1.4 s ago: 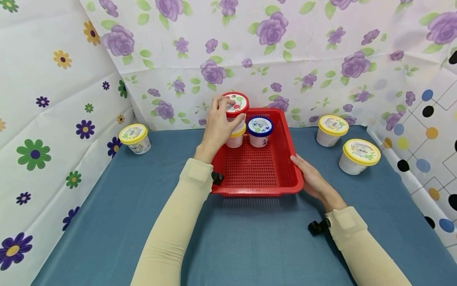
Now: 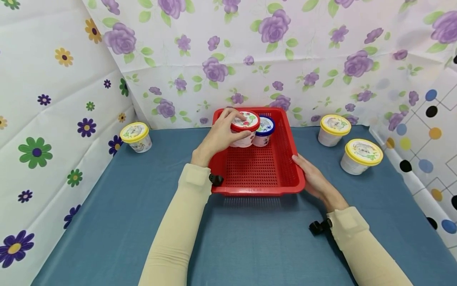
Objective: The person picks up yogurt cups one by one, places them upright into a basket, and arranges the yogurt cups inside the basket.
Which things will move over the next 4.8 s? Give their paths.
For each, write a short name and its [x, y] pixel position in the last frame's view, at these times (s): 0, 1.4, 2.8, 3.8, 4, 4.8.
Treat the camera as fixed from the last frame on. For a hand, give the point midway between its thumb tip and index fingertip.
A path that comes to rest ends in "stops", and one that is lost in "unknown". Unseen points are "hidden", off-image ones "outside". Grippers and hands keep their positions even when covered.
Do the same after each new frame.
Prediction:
red-lidded yogurt cup: [244, 129] [244, 150] [239, 151] stops
left hand: [245, 127] [247, 149] [239, 150] stops

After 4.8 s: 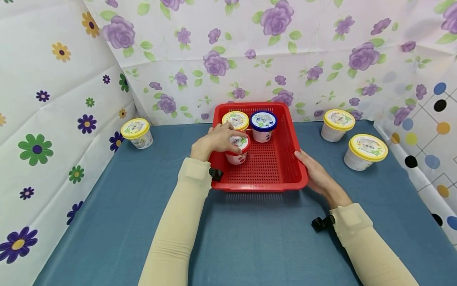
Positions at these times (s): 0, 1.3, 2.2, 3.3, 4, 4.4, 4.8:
left hand: [241, 145] [241, 118] [223, 105] [190, 104] [159, 115] [149, 118] [145, 122]

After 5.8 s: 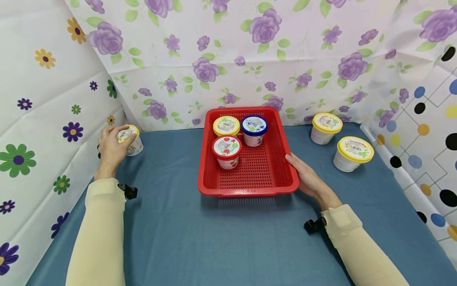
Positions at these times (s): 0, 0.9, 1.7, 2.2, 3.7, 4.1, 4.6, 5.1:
yellow-lidded yogurt cup: [130, 139] [130, 140] [130, 140] [130, 140] [131, 129] [137, 126] [146, 118] [155, 112]
left hand: [131, 130] [131, 134] [132, 136] [132, 136] [134, 125] [139, 122] [147, 116] [156, 109]

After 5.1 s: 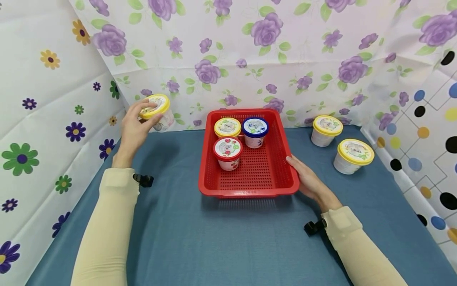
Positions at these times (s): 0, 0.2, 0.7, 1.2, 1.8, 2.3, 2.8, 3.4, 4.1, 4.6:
yellow-lidded yogurt cup: [158, 113] [164, 109] [174, 105] [185, 99] [199, 98] [212, 95] [224, 97] [241, 102] [256, 120] [262, 138]
left hand: [159, 110] [164, 107] [174, 103] [184, 99] [197, 97] [209, 95] [220, 97] [238, 104] [255, 121] [261, 139]

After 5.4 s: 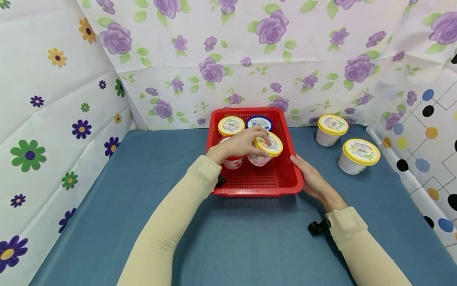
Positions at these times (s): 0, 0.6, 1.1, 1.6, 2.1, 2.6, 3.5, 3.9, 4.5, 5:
left hand: [265, 151] [267, 155] [262, 154] [259, 154] [258, 155] [258, 155] [260, 152] [258, 136] [246, 116] [230, 113]

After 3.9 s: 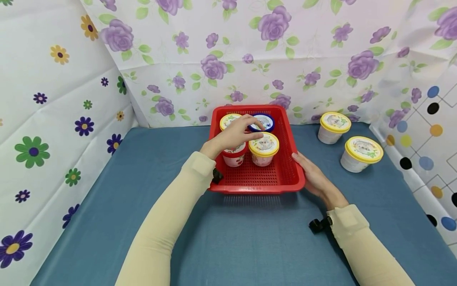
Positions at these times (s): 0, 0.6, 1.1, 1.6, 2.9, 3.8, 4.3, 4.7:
left hand: [260, 134] [247, 113] [231, 110] [220, 117] [205, 138] [206, 147] stops
right hand: [285, 152] [284, 152] [284, 153] [284, 153] [293, 142] [306, 129] [321, 126] [339, 130]

